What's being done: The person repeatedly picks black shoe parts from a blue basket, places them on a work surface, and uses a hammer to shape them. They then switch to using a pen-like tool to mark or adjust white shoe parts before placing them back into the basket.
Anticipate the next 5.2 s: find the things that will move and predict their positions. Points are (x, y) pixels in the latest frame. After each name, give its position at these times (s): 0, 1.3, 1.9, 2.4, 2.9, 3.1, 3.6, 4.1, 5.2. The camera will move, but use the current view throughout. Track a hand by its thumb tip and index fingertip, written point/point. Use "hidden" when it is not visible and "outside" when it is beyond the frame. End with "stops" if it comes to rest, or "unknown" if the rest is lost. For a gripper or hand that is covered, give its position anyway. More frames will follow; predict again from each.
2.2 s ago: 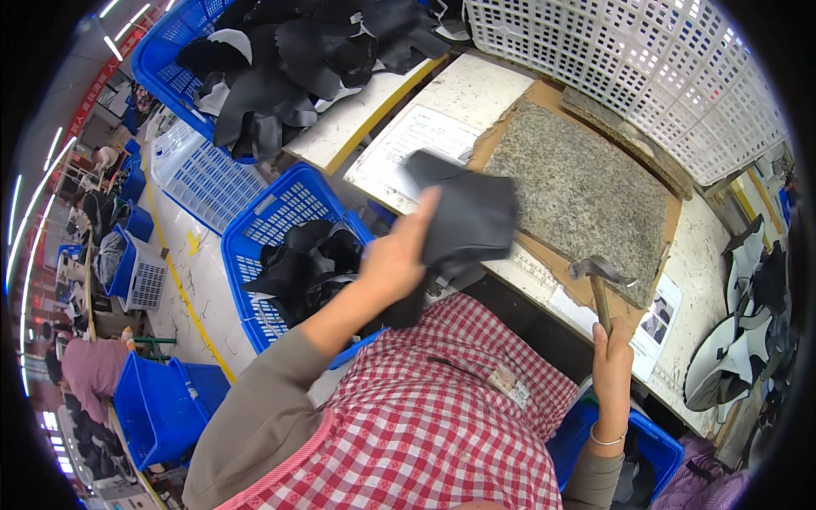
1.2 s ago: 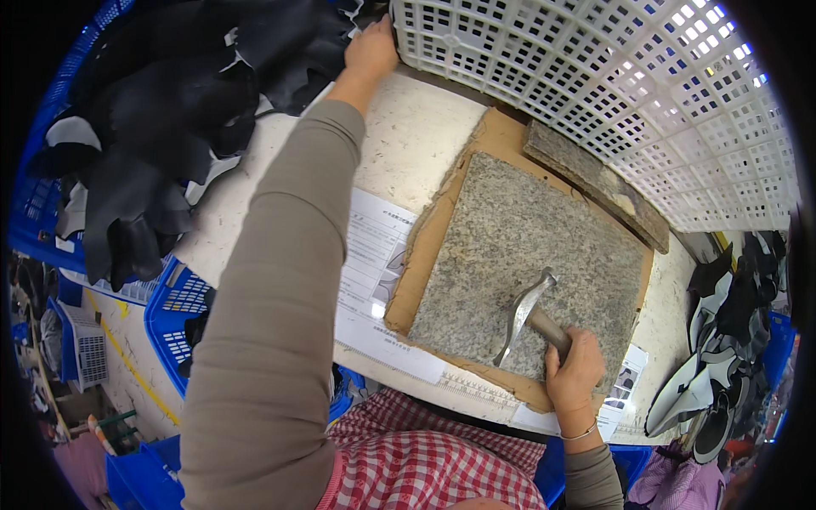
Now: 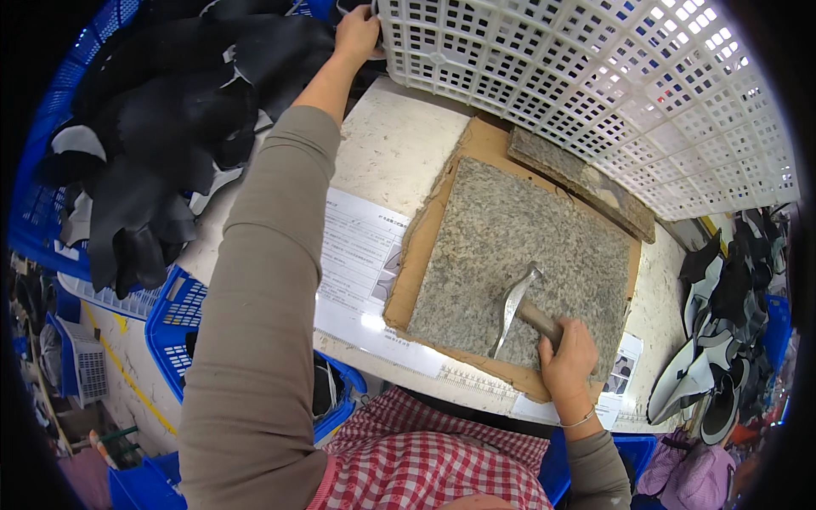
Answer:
hammer with wooden handle: (533, 316) (533, 373) (561, 358) (587, 363) (598, 341) (566, 332) (574, 315) (611, 374) (588, 358)
black shoe upper: (361, 25) (508, 329) (493, 299) (577, 286) (564, 276) (564, 269) (565, 267) (576, 229) (540, 287)
left hand: (381, 15)/(376, 9) (627, 296)/(661, 249) (397, 311)/(461, 288) (519, 279)/(579, 292) (579, 269)/(584, 245) (579, 258)/(579, 231) (561, 255)/(576, 235) (597, 160)/(616, 129) (509, 322)/(554, 281)
right hand: (549, 336)/(559, 322) (531, 386)/(543, 371) (551, 370)/(555, 356) (575, 387)/(572, 380) (583, 373)/(591, 366) (566, 347)/(581, 345) (578, 346)/(589, 339) (594, 403)/(597, 384) (575, 377)/(582, 379)

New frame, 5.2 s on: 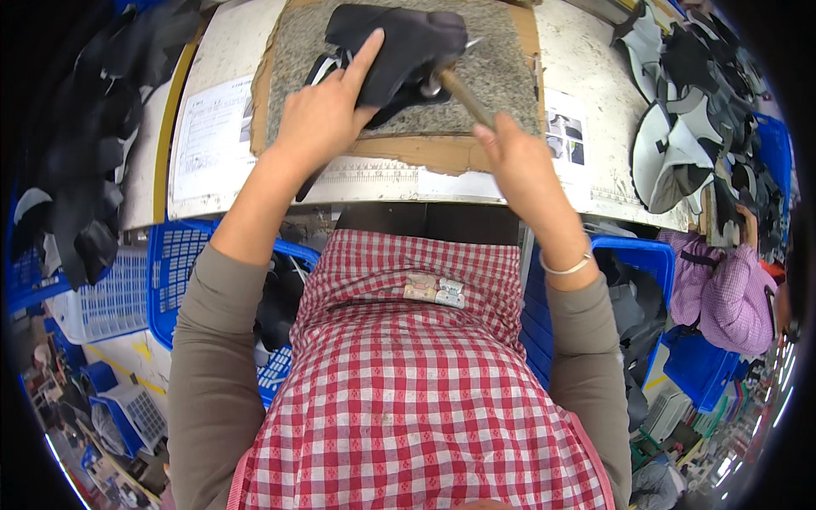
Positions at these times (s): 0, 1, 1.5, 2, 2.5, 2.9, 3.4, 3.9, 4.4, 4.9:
hammer with wooden handle: (456, 87) (455, 104) (457, 43) (455, 55) (502, 51) (571, 73) stops
clear ballpoint pen: hidden hidden hidden hidden hidden hidden hidden (532, 102) (551, 91) (513, 114)
blue plastic basket: (70, 159) (70, 159) (70, 159) (59, 146) (66, 165) (70, 159) stops
black shoe upper: (389, 61) (206, 236) hidden hidden hidden hidden hidden hidden hidden hidden
black shoe upper with olive and white lining: hidden hidden hidden hidden hidden hidden (110, 93) (273, 61) (225, 55) (225, 55)
black shoe upper with olive and white lining: hidden hidden hidden hidden hidden hidden hidden hidden (83, 147) (331, 63)
left hand: (369, 104)/(381, 40) (207, 271)/(165, 238) (116, 289)/(98, 301) (86, 256)/(85, 256) (116, 280)/(109, 296) (113, 290)/(93, 297) (105, 94)/(99, 112) (299, 111)/(318, 93) (67, 140)/(76, 143) (364, 128)/(381, 100)
right hand: (476, 128)/(496, 135) (484, 134)/(496, 130) (487, 78)/(486, 51) (466, 98)/(483, 98) (498, 86)/(509, 91) (568, 96)/(578, 93) (525, 79)/(541, 104) (522, 84)/(528, 97) (529, 80)/(518, 84) (495, 82)/(481, 102)

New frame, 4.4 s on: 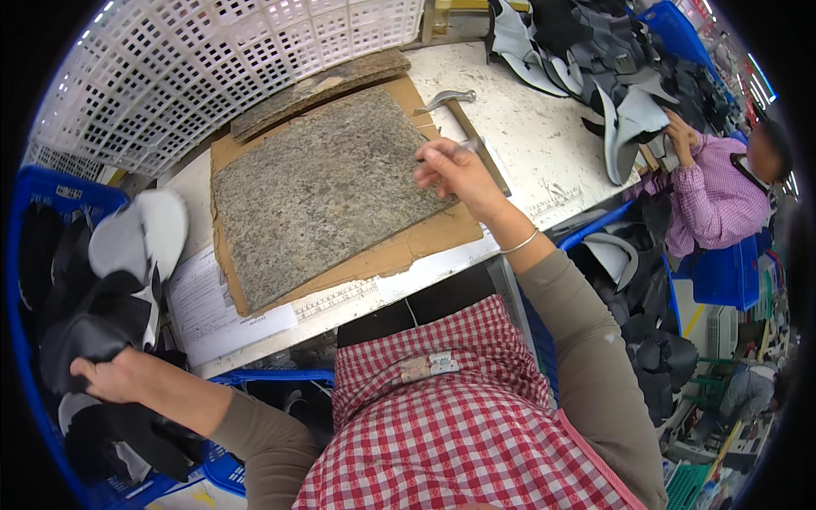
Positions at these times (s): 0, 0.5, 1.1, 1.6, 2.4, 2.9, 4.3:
clear ballpoint pen: (449, 152) (426, 194) (388, 193) (382, 197) (359, 179) (455, 245) (526, 119)
black shoe upper with olive and white lining: (138, 242) (138, 242) (138, 242) (138, 242) (179, 182) (182, 239) (208, 247)
black shoe upper with olive and white lining: (96, 338) (269, 218) (278, 216) (279, 225) (279, 224) (293, 255) (454, 94)
left hand: (79, 333)/(87, 334) (315, 265)/(319, 235) (320, 193)/(305, 195) (322, 198)/(308, 198) (199, 213)/(190, 168) (153, 282)/(149, 273) (265, 239)/(250, 229)
right hand: (426, 154)/(420, 161) (399, 174)/(397, 196) (346, 205)/(362, 200) (343, 210)/(364, 212) (328, 192)/(350, 174) (382, 218)/(395, 206) (512, 113)/(512, 107)

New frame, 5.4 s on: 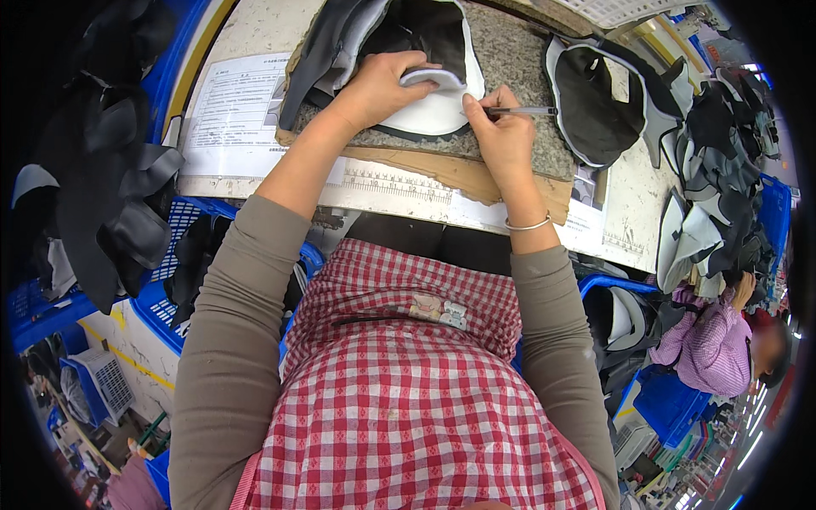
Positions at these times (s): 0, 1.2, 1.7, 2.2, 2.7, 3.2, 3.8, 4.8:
clear ballpoint pen: (510, 111) (531, 141) (528, 137) (509, 144) (448, 111) (446, 112) (402, 65) outside
black shoe upper with olive and white lining: (389, 61) (468, 37) stops
black shoe upper with olive and white lining: hidden (90, 224) (91, 182) (337, 51) (344, 57) (346, 59) (323, 57) (265, 9)
black shoe upper with olive and white lining: hidden (168, 198) (168, 198) (168, 198) (168, 198) (168, 198) (168, 198) (181, 183)
left hand: (429, 86)/(425, 73) (161, 98)/(113, 85) (71, 160)/(60, 168) (363, 122)/(351, 84) (375, 88)/(356, 72) (377, 93)/(356, 79) (297, 203)/(270, 159) (194, 215)/(196, 198)
right hand: (465, 100)/(480, 114) (513, 120)/(493, 121) (497, 115)/(483, 119) (461, 121)/(456, 123) (403, 101)/(421, 112) (401, 102)/(418, 113) (380, 61)/(419, 35) outside

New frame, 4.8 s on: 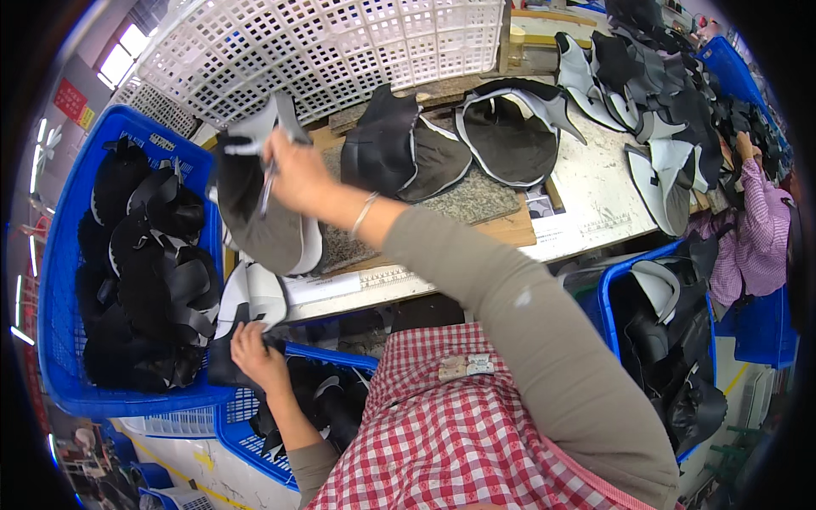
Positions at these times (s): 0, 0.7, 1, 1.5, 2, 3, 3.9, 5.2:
clear ballpoint pen: (268, 182) (436, 239) (415, 186) (418, 216) (459, 132) (530, 168) (435, 190) (430, 202)
black shoe upper with olive and white lining: (402, 150) (402, 150) (405, 141) (404, 152) (422, 148) (466, 129) (478, 125) (478, 125)
black shoe upper with olive and white lining: (265, 191) (503, 61) stops
black shoe upper with olive and white lining: (249, 319) (312, 173) (307, 210) (296, 220) (264, 241) (361, 186) (364, 181) (370, 168)
left hand: (264, 340)/(262, 326) (297, 227)/(307, 208) (315, 274)/(321, 250) (364, 196)/(335, 188) (289, 262)/(284, 252) (392, 216)/(384, 194) (390, 187)/(388, 157) (147, 315)/(130, 327)
right hand: (276, 171)/(278, 149) (406, 213)/(403, 198) (396, 178)/(389, 160) (400, 203)/(387, 188) (446, 120)/(472, 113) (495, 133)/(480, 134) (400, 201)/(418, 204) (406, 209)/(401, 203)

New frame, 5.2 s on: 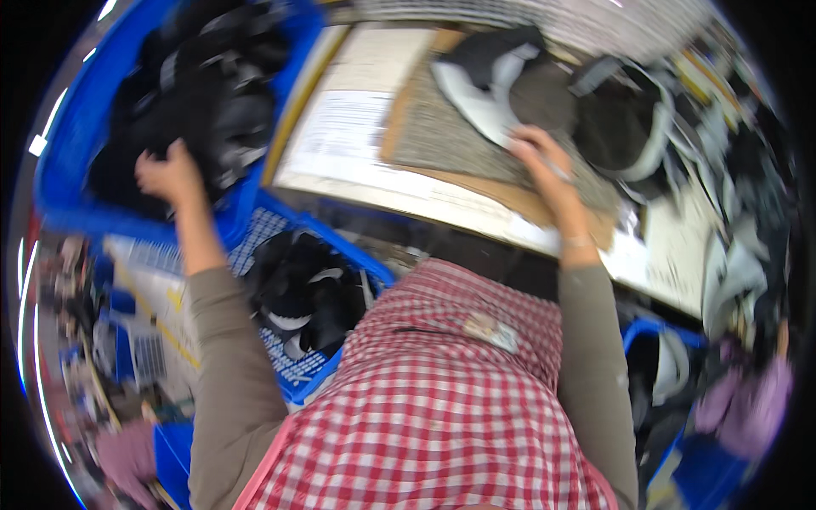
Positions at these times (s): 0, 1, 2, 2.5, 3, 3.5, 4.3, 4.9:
clear ballpoint pen: (542, 156) (557, 165) (519, 145) (526, 146) (517, 156) (527, 153) (542, 149) (518, 152)
black shoe upper with olive and white lining: (504, 89) (531, 90) stops
black shoe upper with olive and white lining: (147, 159) (437, 103) (435, 104) (451, 91) outside (607, 106) stops
black shoe upper with olive and white lining: hidden (240, 70) (240, 70) (240, 70) (240, 70) (240, 70) (214, 24) (424, 104)
left hand: (182, 135)/(157, 143) (457, 148)/(460, 120) (472, 129)/(471, 109) (405, 70)/(404, 32) outside (416, 61)/(412, 16) (228, 47)/(223, 42) (460, 153)/(460, 128)
right hand: (517, 147)/(512, 139) (532, 141)/(518, 147) (488, 133)/(499, 144) (489, 143)/(502, 151) (483, 150)/(495, 158) (490, 147)/(503, 157) (500, 144)/(511, 155) (483, 139)/(496, 151)

